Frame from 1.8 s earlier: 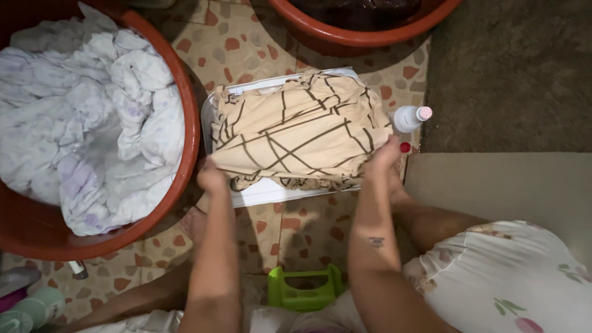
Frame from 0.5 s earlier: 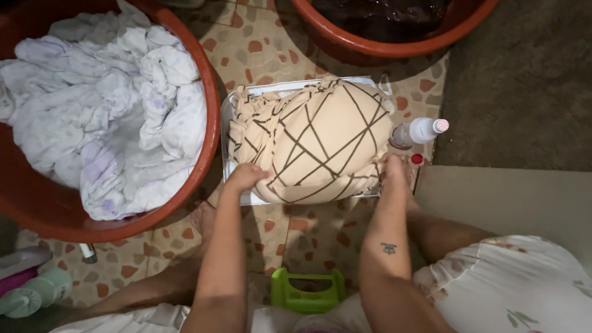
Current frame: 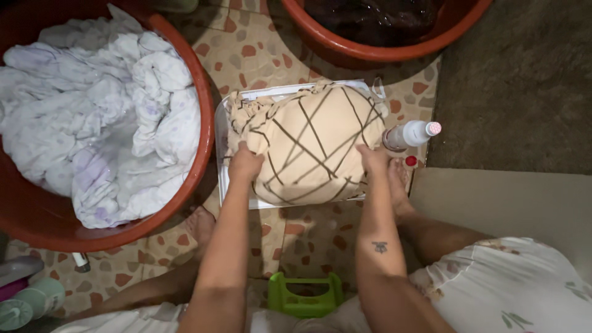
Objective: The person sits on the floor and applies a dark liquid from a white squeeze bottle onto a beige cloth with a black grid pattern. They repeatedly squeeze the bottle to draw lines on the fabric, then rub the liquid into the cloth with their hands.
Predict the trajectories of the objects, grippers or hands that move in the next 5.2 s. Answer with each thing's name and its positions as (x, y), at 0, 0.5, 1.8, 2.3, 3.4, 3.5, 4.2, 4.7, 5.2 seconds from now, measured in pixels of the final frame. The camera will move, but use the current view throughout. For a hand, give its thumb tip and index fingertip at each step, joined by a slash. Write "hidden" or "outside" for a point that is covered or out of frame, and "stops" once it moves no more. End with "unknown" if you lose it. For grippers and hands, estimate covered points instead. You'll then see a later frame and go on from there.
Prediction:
beige cloth with black grid pattern: (310, 143) (312, 124) (314, 143) (319, 143) (302, 155) (299, 154) (321, 149) (313, 157) (311, 159)
left hand: (260, 156)/(247, 148) (198, 97)/(211, 80) (238, 134)/(244, 135) (246, 160)/(229, 151) (325, 221)/(326, 217) (296, 187)/(300, 188) (226, 196)/(225, 198) (239, 167)/(225, 162) (236, 174)/(241, 176)
right hand: (363, 146)/(366, 148) (425, 85)/(420, 71) (409, 142)/(398, 132) (408, 159)/(401, 143) (378, 124)/(365, 120) (381, 130)/(368, 127) (428, 106)/(420, 105) (404, 137)/(400, 133) (424, 143)/(404, 127)

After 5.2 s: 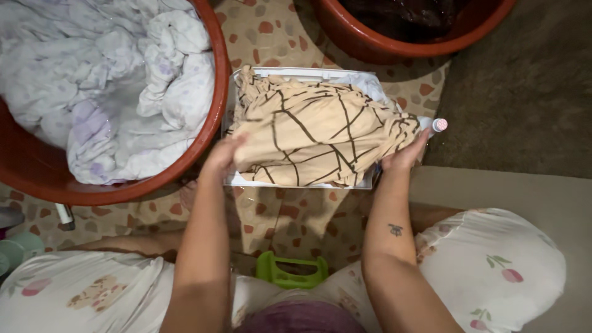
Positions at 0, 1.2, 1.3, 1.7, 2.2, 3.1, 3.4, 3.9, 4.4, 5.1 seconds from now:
beige cloth with black grid pattern: (319, 132) (324, 136) (328, 130) (323, 127) (310, 137) (303, 125) (295, 123) (298, 85) (317, 136) (319, 122)
left hand: (244, 136)/(247, 140) (244, 116)/(249, 117) (239, 104)/(241, 107) (224, 81)/(225, 83) (269, 152)/(260, 156) (174, 66)/(179, 59) (133, 83)/(145, 78) (71, 22)/outside (233, 171)/(229, 169) (251, 142)/(238, 137)
right hand: (428, 131)/(411, 115) (429, 111)/(400, 105) (425, 107)/(399, 103) (443, 119)/(427, 112) (403, 145)/(396, 147) (431, 78)/(419, 77) (440, 65)/(425, 73) outside (450, 98)/(445, 103) (450, 45)/(420, 54)

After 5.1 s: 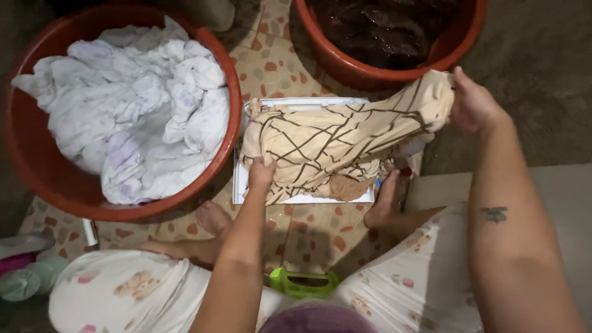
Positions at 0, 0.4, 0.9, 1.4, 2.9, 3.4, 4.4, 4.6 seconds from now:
beige cloth with black grid pattern: (338, 141) (346, 137) (333, 153) (336, 148) (331, 145) (330, 145) (319, 141) (319, 141)
white squeeze bottle with red label: (416, 143) (416, 143) (416, 143) (416, 143) (416, 143) (431, 142) (414, 105) (435, 102)
left hand: (273, 162)/(261, 157) (244, 164)/(238, 164) (327, 166)/(325, 152) (324, 169)/(323, 168) (293, 166)/(303, 159) (342, 151)/(338, 134) (335, 154)/(337, 124) (332, 149)/(331, 123)
right hand: (455, 68)/(428, 78) (460, 101)/(431, 95) (401, 172)/(394, 164) (398, 168)/(397, 162) (381, 142)/(382, 140) (434, 157)/(426, 155) (401, 125)/(395, 116) (435, 125)/(418, 112)

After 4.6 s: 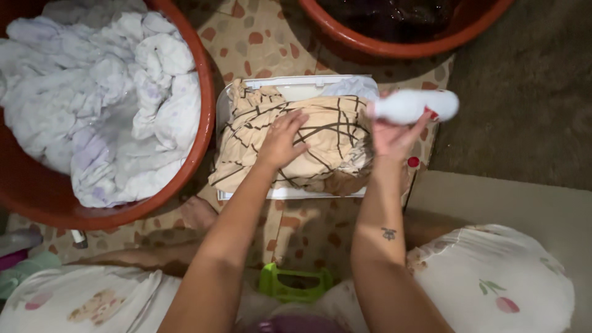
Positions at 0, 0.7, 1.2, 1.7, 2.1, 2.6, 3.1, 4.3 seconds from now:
beige cloth with black grid pattern: (291, 141) (296, 151) stops
white squeeze bottle with red label: (413, 106) (403, 116) (400, 116) (412, 118) (420, 117) (427, 120) (413, 120) (417, 115)
left hand: (307, 147)/(303, 117) (296, 146)/(291, 141) (291, 141)/(289, 140) (312, 180)/(308, 174) (312, 189)/(314, 183) (323, 185)/(327, 180) (324, 194)/(330, 188) (322, 196)/(328, 191)
right hand: (423, 115)/(404, 97) (378, 119)/(400, 100) (380, 118)/(408, 98) (389, 116)/(427, 99) (397, 118)/(430, 100) (405, 118)/(442, 103) (396, 117)/(423, 102) (399, 113)/(429, 102)

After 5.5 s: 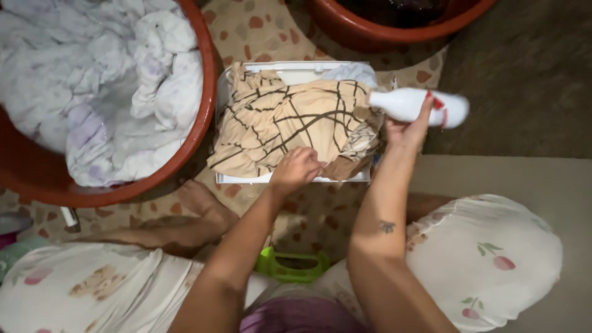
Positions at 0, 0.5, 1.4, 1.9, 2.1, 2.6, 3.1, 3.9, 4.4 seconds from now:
beige cloth with black grid pattern: (294, 125) (294, 119) (303, 127) (302, 132) (304, 135) (302, 135) (301, 133) (296, 103) (303, 106)
white squeeze bottle with red label: (421, 107) (419, 125) (392, 144) stops
left hand: (319, 171)/(323, 166) (330, 162)/(329, 158) (272, 165)/(270, 161) (274, 160)/(274, 155) (311, 189)/(316, 184) (248, 140)/(235, 130) (237, 128)/(248, 129) (209, 130)/(218, 137) (211, 145)/(222, 141)
right hand: (431, 98)/(419, 92) (411, 125)/(401, 116) (402, 135)/(396, 127) (393, 120)/(385, 117) (415, 131)/(402, 116) (376, 123)/(372, 124) (344, 122)/(353, 129) (396, 66)/(387, 71) (403, 101)/(389, 94)

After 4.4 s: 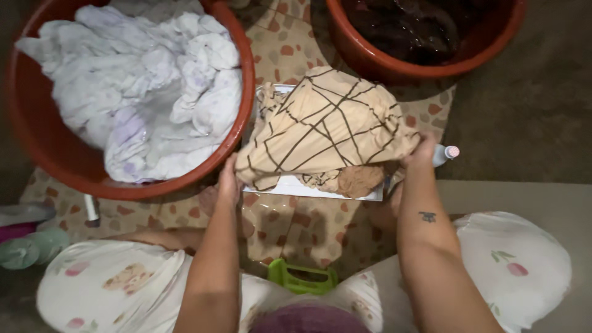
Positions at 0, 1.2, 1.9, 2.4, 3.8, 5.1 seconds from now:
beige cloth with black grid pattern: (326, 128) (337, 129) (319, 128) (322, 134) (330, 141) (334, 140)
left hand: (237, 158)/(246, 156) (222, 176)/(212, 180) (369, 176)/(365, 146) (348, 212)/(343, 207) (345, 214)/(345, 213) (233, 162)/(238, 158)
right hand: (420, 129)/(407, 122) (482, 129)/(469, 116) (390, 130)/(379, 134) (385, 142)/(374, 140) (416, 129)/(411, 133) (434, 114)/(417, 116)

